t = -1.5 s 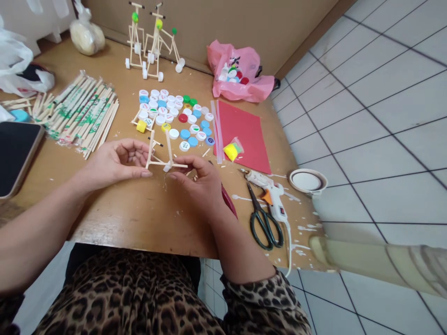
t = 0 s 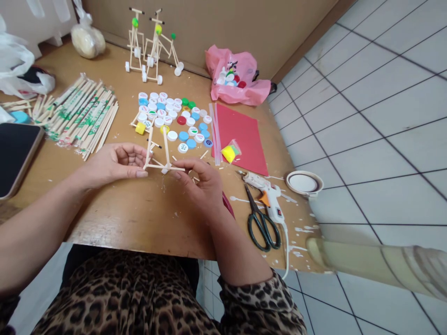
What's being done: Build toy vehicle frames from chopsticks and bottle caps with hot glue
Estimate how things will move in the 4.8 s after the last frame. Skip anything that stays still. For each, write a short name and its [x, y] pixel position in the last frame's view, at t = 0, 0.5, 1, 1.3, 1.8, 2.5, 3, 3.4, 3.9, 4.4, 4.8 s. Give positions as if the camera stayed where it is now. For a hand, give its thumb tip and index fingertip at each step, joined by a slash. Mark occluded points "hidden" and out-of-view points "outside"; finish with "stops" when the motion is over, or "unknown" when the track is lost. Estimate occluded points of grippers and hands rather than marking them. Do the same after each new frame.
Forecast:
F-shaped chopstick frame: [159, 158] [157, 160] [158, 165] [160, 168] [161, 170] [156, 160] [157, 162] [157, 161] [171, 152] [185, 138] [181, 145]
left hand: [146, 177]/[148, 162] [149, 174]/[149, 156] [151, 169]/[152, 156] [151, 168]/[151, 159] [152, 168]/[151, 160] [149, 161]/[147, 151] [149, 158]/[151, 150] [148, 154]/[154, 145] [160, 153]/[165, 140] [180, 143]/[167, 130] [185, 141]/[171, 141]
right hand: [168, 169]/[165, 167] [171, 167]/[168, 172] [172, 167]/[167, 170] [172, 167]/[168, 169] [174, 168]/[169, 167] [177, 166]/[176, 154] [177, 163]/[173, 165] [181, 167]/[175, 169] [192, 157]/[186, 156] [207, 148]/[200, 152] [200, 152]/[194, 154]

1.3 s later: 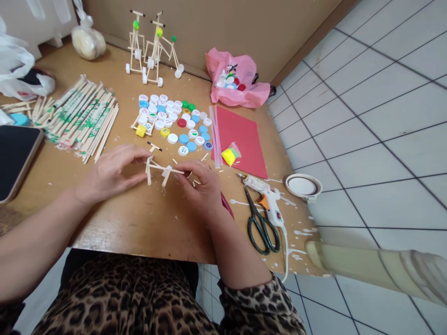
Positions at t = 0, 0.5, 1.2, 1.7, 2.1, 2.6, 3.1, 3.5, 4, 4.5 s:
F-shaped chopstick frame: [160, 171] [161, 173] [157, 163] [157, 166] [158, 165] [171, 156] [185, 142] [182, 149] [169, 147] [175, 146]
left hand: [151, 172]/[151, 162] [152, 172]/[151, 163] [149, 165]/[148, 154] [149, 162]/[152, 154] [149, 158]/[154, 149] [161, 157]/[166, 144] [181, 147]/[168, 134] [186, 146]/[171, 144] [172, 147]/[164, 144] [173, 149]/[160, 153]
right hand: [172, 170]/[168, 173] [174, 171]/[170, 170] [177, 169]/[176, 158] [177, 167]/[174, 169] [182, 171]/[175, 173] [192, 161]/[187, 160] [207, 152]/[200, 156] [200, 156]/[194, 158] [190, 163]/[186, 163] [196, 156]/[193, 161]

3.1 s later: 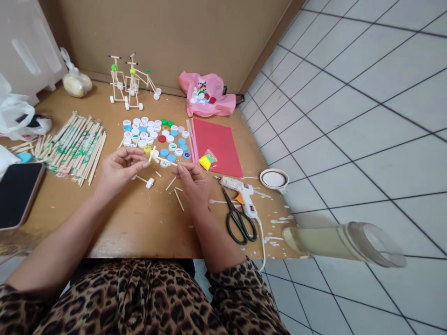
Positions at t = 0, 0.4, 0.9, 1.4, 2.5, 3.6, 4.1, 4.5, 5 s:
F-shaped chopstick frame: [158, 158] [156, 164] [146, 164] [152, 162] [144, 166] [143, 173] [150, 171] [147, 168] [142, 164]
left hand: [153, 164]/[144, 154] [155, 162]/[148, 161] [149, 163]/[144, 161] [151, 164]/[142, 168] [149, 166]/[141, 163] [154, 168]/[148, 171] [156, 172]/[150, 173] [153, 169]/[146, 171] [149, 165]/[141, 166]
right hand: [176, 164]/[173, 167] [171, 167]/[169, 169] [163, 174]/[162, 175] [169, 168]/[168, 172] [158, 175]/[158, 180] [148, 183]/[149, 189] [145, 187]/[151, 196] [149, 186]/[150, 189] [226, 190]/[224, 186]

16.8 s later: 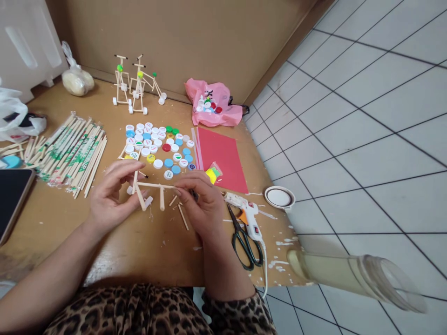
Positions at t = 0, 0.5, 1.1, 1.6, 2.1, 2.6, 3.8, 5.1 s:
F-shaped chopstick frame: [152, 190] [153, 175] [152, 173] [151, 179] [151, 193] [151, 193] [149, 185] [147, 176]
left hand: [151, 190]/[144, 166] [152, 196]/[140, 159] [149, 189]/[144, 162] [150, 191]/[143, 159] [149, 188]/[140, 157] [149, 188]/[145, 164] [152, 187]/[152, 185] [150, 185]/[146, 176]

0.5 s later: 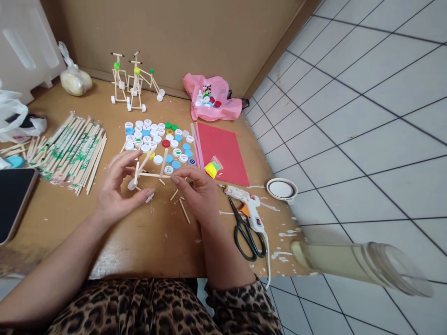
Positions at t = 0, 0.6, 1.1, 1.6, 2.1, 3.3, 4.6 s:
F-shaped chopstick frame: [153, 169] [152, 167] [151, 173] [151, 187] [151, 187] [149, 179] [147, 171]
left hand: [153, 189]/[139, 153] [149, 182]/[143, 157] [150, 185]/[142, 153] [149, 182]/[139, 151] [149, 182]/[144, 157] [152, 181]/[152, 179] [150, 179]/[145, 170]

